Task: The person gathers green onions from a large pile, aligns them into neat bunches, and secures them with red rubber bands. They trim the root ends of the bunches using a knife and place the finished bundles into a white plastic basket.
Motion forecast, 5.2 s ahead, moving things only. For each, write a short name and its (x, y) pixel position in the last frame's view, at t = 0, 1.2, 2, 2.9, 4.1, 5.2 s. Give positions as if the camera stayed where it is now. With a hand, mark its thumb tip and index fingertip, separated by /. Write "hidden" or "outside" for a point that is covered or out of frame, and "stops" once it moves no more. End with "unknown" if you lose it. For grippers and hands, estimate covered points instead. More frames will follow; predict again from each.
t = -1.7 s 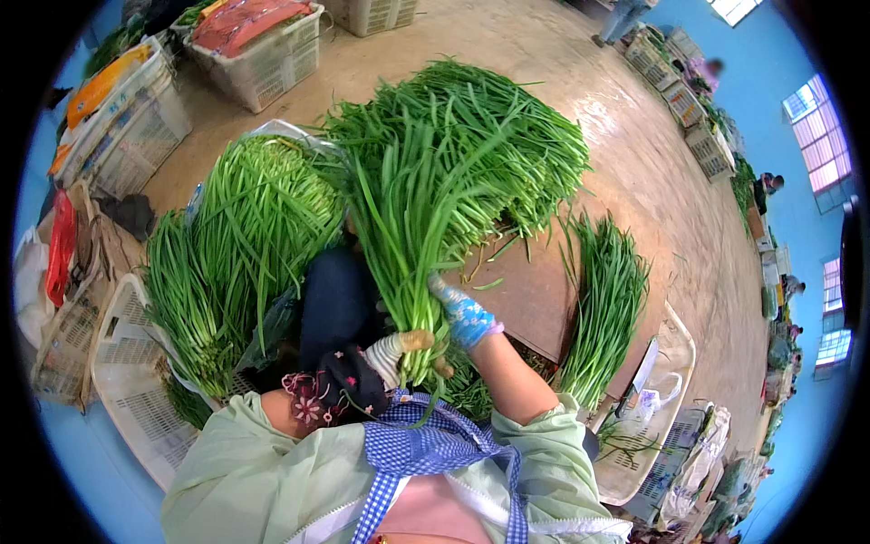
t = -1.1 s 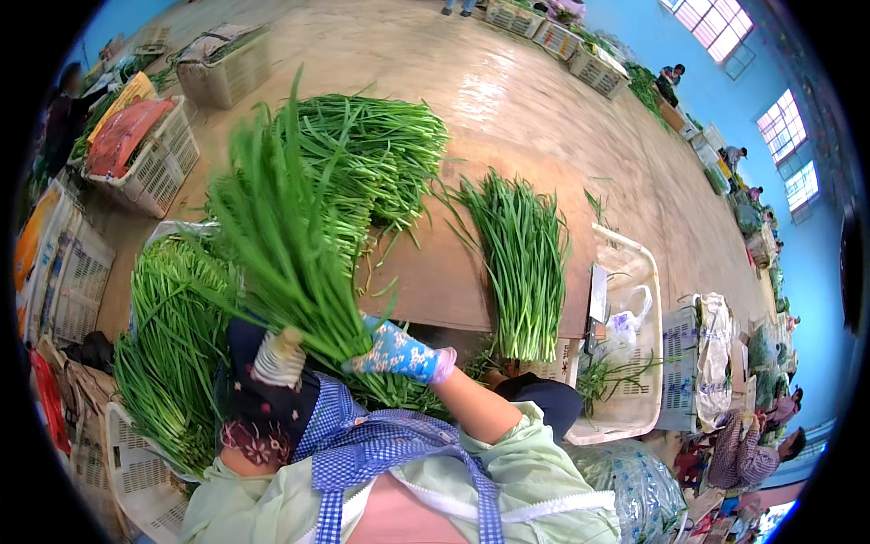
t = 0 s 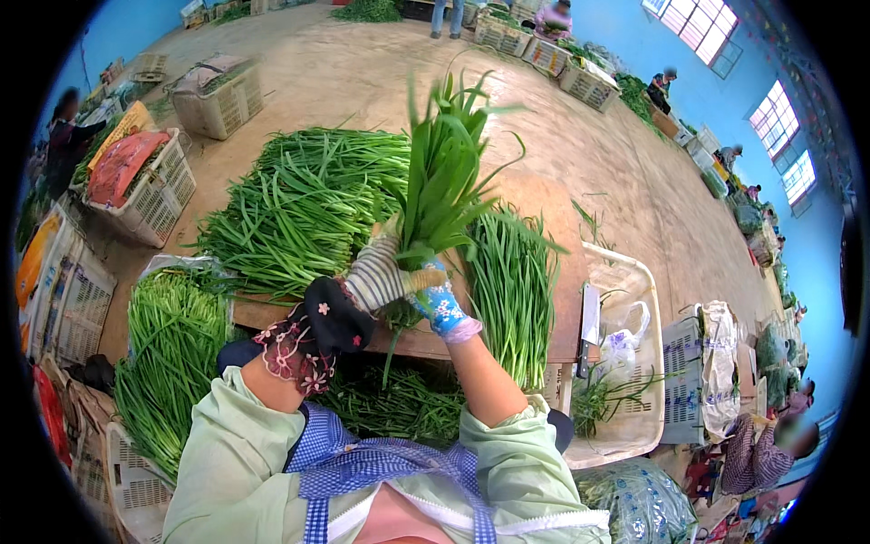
bunch of green onions: (438, 190) (384, 369) (389, 363) (302, 375) (298, 373) (294, 379)
left hand: (440, 286)/(419, 214) (372, 378)/(387, 384) (391, 405)/(395, 393) (289, 433)/(298, 430) (265, 429)/(290, 432) (260, 436)/(292, 433)
right hand: (397, 267)/(400, 238) (417, 361)/(410, 361) (402, 368)/(392, 367) (440, 323)/(435, 322) (366, 368)/(357, 364) (414, 351)/(405, 342)

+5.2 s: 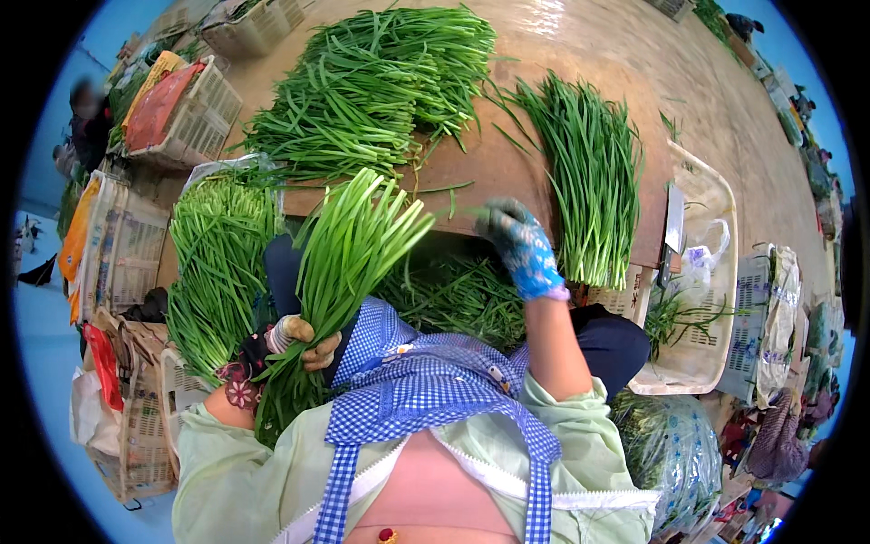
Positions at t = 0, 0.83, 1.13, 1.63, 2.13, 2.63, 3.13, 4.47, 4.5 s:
bunch of green onions: (347, 265) (349, 278) (345, 282) (344, 270) (345, 260) (350, 267) (356, 277) (371, 277) (371, 277)
left hand: (306, 333)/(342, 327) (313, 346)/(322, 354) (302, 352)/(331, 335) (316, 342)/(333, 336) (318, 333)/(333, 337) (323, 340)/(336, 330) (314, 344)/(327, 353) (334, 343)/(353, 334) (334, 346)/(353, 334)
right hand: (487, 229)/(477, 220) (515, 219)/(506, 217) (441, 254)/(430, 224) (499, 244)/(501, 235) (455, 246)/(446, 247) (424, 248)/(422, 247) (530, 230)/(526, 250) (452, 257)/(450, 253) (462, 251)/(464, 252)

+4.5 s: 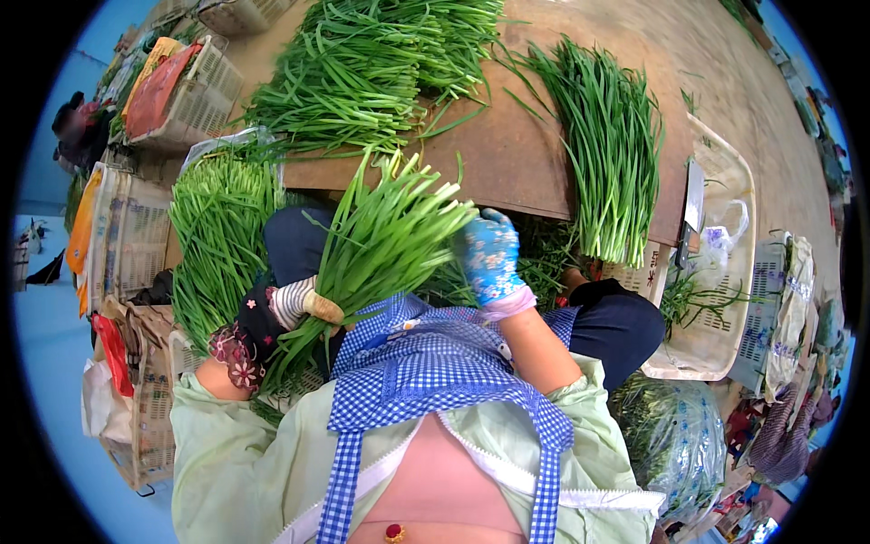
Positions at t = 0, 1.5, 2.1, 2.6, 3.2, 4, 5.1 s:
bunch of green onions: (374, 252) (339, 265) (354, 262) (368, 272) (371, 283) (382, 296) (359, 310)
left hand: (336, 324)/(357, 312) (303, 318)/(322, 281) (321, 325)/(340, 295) (334, 331)/(357, 300) (326, 340)/(351, 308) (346, 333)/(369, 303) (305, 349)/(330, 325)
right hand: (471, 223)/(473, 224) (523, 285)/(526, 266) (528, 262)/(526, 254) (466, 264)/(456, 268) (452, 256)/(450, 242) (444, 266)/(447, 273) (491, 254)/(492, 232)

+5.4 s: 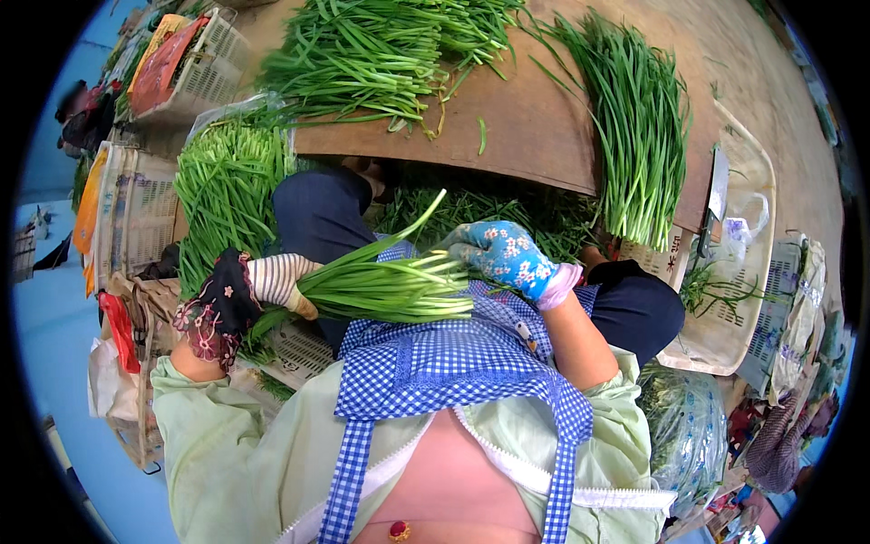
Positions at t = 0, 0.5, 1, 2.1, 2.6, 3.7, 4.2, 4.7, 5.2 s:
bunch of green onions: (374, 286) (375, 287) (377, 281) (385, 237) (363, 240) (337, 221) (412, 244) (423, 257) (530, 179)
left hand: (315, 321)/(343, 296) (318, 321)/(345, 296) (321, 321)/(347, 294) (359, 290)/(364, 238) (329, 306)/(346, 284) (305, 296)/(335, 299) (396, 318)/(399, 277) (401, 337)/(424, 304) (386, 280)/(393, 230)
right hand: (463, 256)/(453, 239) (461, 266)/(445, 235) (465, 238)/(457, 233) (441, 207)/(444, 213) (545, 226)/(547, 225) (519, 244)/(528, 224) (487, 192)/(455, 153) (480, 193)/(448, 165) (685, 70)/(659, 32)

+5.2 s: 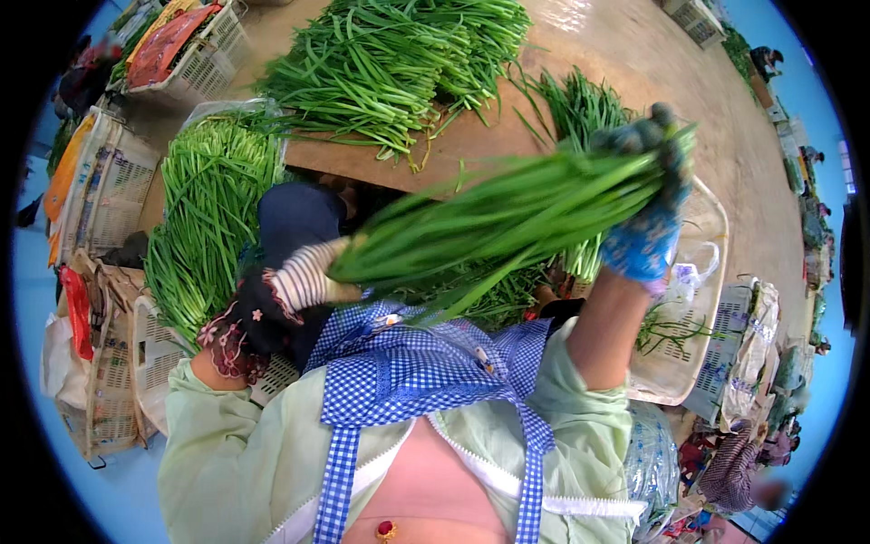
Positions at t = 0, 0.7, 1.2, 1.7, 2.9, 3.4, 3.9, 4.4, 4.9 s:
bunch of green onions: (503, 218) (512, 164) (502, 174) (674, 149) (615, 175) (614, 194) stops
left hand: (361, 295)/(371, 250) (477, 227)/(516, 245) (506, 237)/(514, 235) (613, 209)/(594, 167) (623, 255)/(627, 239) (624, 258)/(637, 241) (624, 256)/(630, 242) (573, 199)/(569, 167) (567, 213)/(562, 173)
right hand: (647, 140)/(632, 107) (456, 335)/(433, 315) (474, 280)/(524, 243) (624, 224)/(644, 204) (639, 237)/(637, 230) (596, 152)/(599, 150) (676, 220)/(683, 217) (621, 205)/(621, 201) (648, 262)/(645, 264)

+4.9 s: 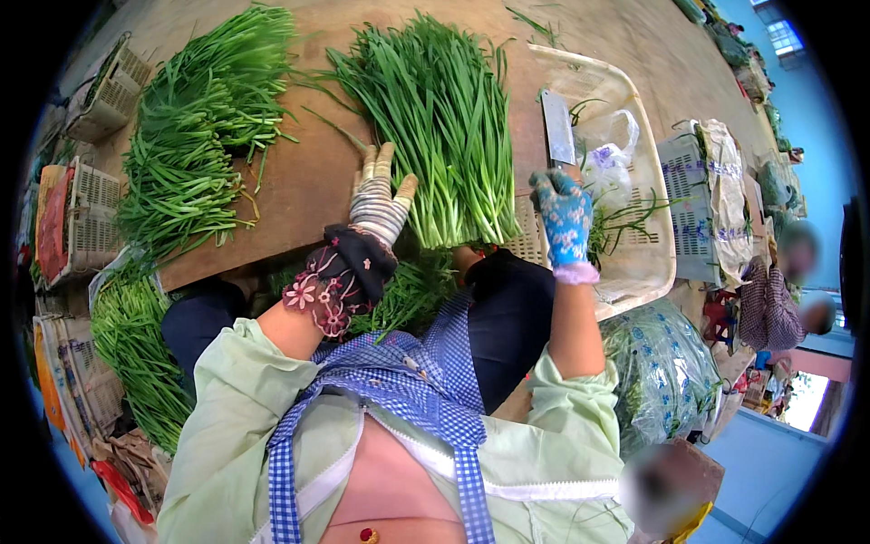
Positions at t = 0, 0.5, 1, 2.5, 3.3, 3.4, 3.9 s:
left hand: (414, 181)/(388, 144) (475, 187)/(491, 155) (480, 198)/(495, 165) (428, 160)/(382, 137) (310, 239)/(295, 221) (266, 248)/(265, 236) (227, 231)/(236, 216)
right hand: (537, 179)/(537, 182) (491, 202)/(503, 203) (526, 188)/(525, 189) (492, 151)/(512, 145) (256, 189)/(241, 144) (210, 206)/(196, 156) (211, 193)/(200, 162)

